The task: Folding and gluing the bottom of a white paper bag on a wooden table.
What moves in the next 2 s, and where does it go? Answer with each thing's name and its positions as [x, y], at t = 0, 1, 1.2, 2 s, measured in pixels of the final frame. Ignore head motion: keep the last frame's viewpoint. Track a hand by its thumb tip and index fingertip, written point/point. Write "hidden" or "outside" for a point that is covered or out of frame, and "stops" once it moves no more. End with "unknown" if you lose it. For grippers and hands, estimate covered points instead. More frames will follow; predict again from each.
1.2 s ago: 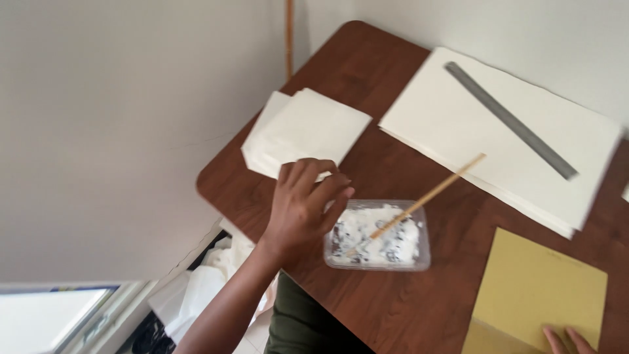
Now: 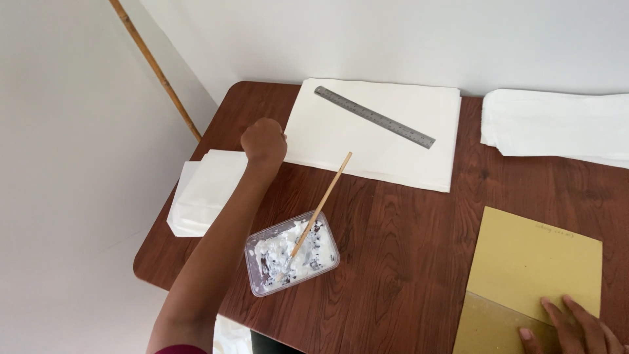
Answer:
white paper sheet: [374, 133] [375, 129] [363, 102] outside
left hand: [283, 137]/[277, 142] [289, 82]/[295, 74] [285, 42]/[301, 37] outside/[193, 32]

